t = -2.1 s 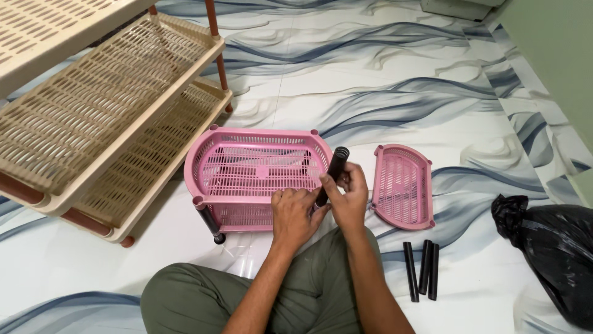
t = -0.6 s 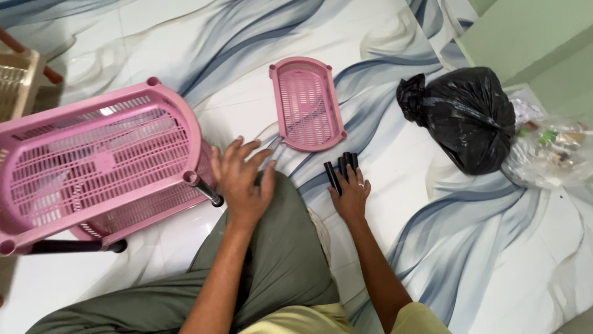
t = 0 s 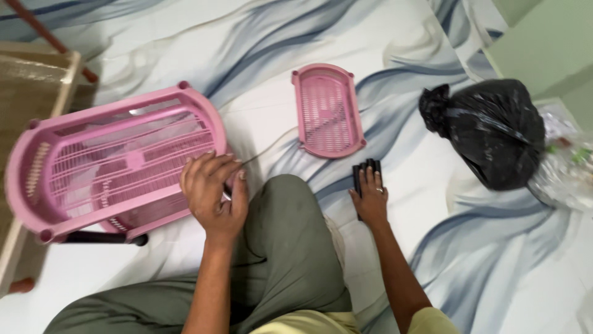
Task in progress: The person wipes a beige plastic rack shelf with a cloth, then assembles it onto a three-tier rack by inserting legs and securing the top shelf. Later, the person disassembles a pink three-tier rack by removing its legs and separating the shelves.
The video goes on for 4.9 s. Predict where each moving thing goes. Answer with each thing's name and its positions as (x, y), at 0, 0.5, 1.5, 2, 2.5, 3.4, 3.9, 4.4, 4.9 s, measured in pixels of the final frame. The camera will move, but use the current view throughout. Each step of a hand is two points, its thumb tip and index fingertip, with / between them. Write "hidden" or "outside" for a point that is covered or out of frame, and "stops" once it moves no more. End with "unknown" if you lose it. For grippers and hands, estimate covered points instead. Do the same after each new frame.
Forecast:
pink plastic tiered rack: (125, 167) (126, 184) (136, 178) (135, 180) (120, 229) (148, 215) (150, 204) (148, 207) (132, 217)
black tube leg: (365, 178) (363, 213) stops
black tube leg: hidden hidden hidden hidden (212, 185) (231, 179) (230, 164) (224, 165) (245, 166)
left hand: (240, 170)/(237, 164) (84, 228)/outside (199, 190)/(189, 179) (194, 189)/(182, 177) (148, 210)/(133, 186) (193, 189)/(169, 198) (187, 180)/(162, 176) (187, 166)/(166, 164) (221, 207)/(185, 184)
right hand: (349, 191)/(362, 171) (290, 164)/(292, 146) (233, 182)/(221, 179) (217, 192)/(207, 181) (196, 233)/(170, 238) (225, 217)/(212, 221) (220, 197)/(223, 194) (239, 205)/(233, 202) (260, 158)/(266, 137)

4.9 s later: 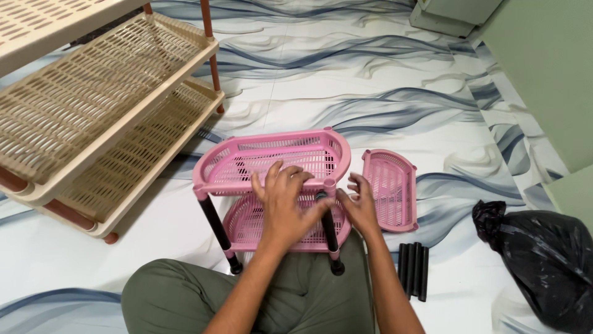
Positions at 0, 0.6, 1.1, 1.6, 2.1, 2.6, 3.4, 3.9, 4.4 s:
pink plastic tiered rack: (273, 186) (293, 191) (287, 200) (280, 196) (274, 193) (275, 190) (277, 185) (283, 177) (294, 175)
black tube leg: (344, 187) (351, 195) (334, 218) (327, 210) (319, 214) (317, 212) (317, 209) (341, 199) (368, 193)
left hand: (330, 202)/(309, 179) (257, 188)/(259, 174) (305, 175)/(296, 163) (292, 179)/(289, 170) (301, 189)/(287, 171) (301, 180)/(287, 169) (303, 167)/(288, 157) (310, 158)/(304, 150) (322, 165)/(314, 154)
right hand: (343, 190)/(350, 177) (335, 178)/(336, 178) (327, 205)/(318, 207) (305, 208)/(300, 212) (303, 205)/(293, 212) (297, 196)/(291, 199) (306, 196)/(302, 196) (343, 184)/(336, 173) (375, 188)/(365, 173)

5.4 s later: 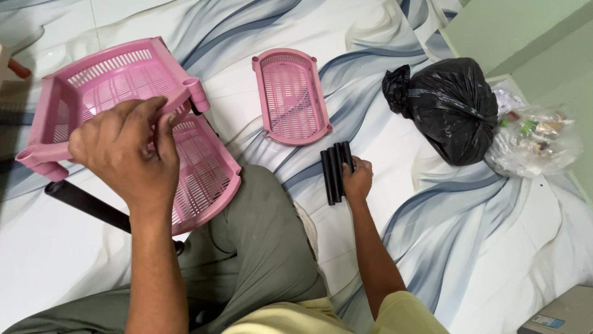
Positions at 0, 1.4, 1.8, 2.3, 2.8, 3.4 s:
pink plastic tiered rack: (134, 135) (76, 174) (86, 202) (91, 202) (83, 212) (69, 213)
black tube leg: (349, 167) (340, 191) stops
left hand: (168, 118)/(161, 111) outside (119, 152)/(98, 138) (129, 155)/(94, 151) (126, 162)/(88, 155) (112, 163)/(74, 158)
right hand: (344, 165)/(351, 157) (165, 130)/(168, 123) (171, 159)/(156, 168) (157, 181)/(160, 184) (157, 191)/(147, 204) (145, 186)/(135, 208)

